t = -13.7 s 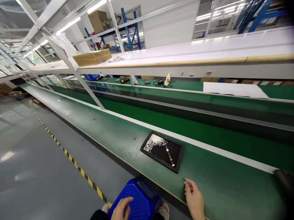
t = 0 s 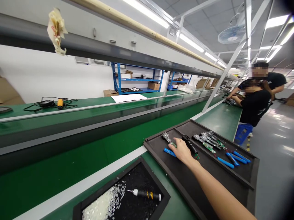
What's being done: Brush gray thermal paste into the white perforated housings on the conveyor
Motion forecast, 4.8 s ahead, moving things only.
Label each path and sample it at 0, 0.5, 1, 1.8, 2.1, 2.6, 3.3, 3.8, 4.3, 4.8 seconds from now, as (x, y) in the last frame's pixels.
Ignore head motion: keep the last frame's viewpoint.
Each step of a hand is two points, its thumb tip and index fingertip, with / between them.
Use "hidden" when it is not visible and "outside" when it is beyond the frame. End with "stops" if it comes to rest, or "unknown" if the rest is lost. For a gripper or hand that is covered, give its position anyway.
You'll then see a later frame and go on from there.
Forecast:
black handheld fan housing with wired circuit board and blue battery: (170, 141) (172, 137) (154, 142) hidden hidden hidden hidden hidden hidden hidden
right hand: (171, 145)/(173, 140) (171, 140)/(174, 137) (146, 159)/(147, 150) unknown

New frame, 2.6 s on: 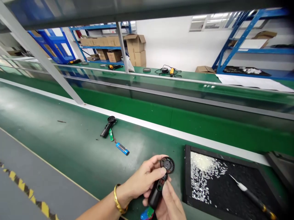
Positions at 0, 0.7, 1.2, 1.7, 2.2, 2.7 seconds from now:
black handheld fan housing with wired circuit board and blue battery: (161, 180) (157, 176) stops
left hand: (167, 169)/(169, 159) (164, 169)/(168, 158) (162, 167)/(167, 158) (161, 168)/(164, 159) (162, 169)/(164, 160) (163, 170)/(167, 162)
right hand: (164, 183)/(156, 177) (159, 180)/(155, 171) (156, 178)/(154, 167) (156, 178)/(154, 168) (156, 177)/(153, 169) (156, 177)/(151, 168)

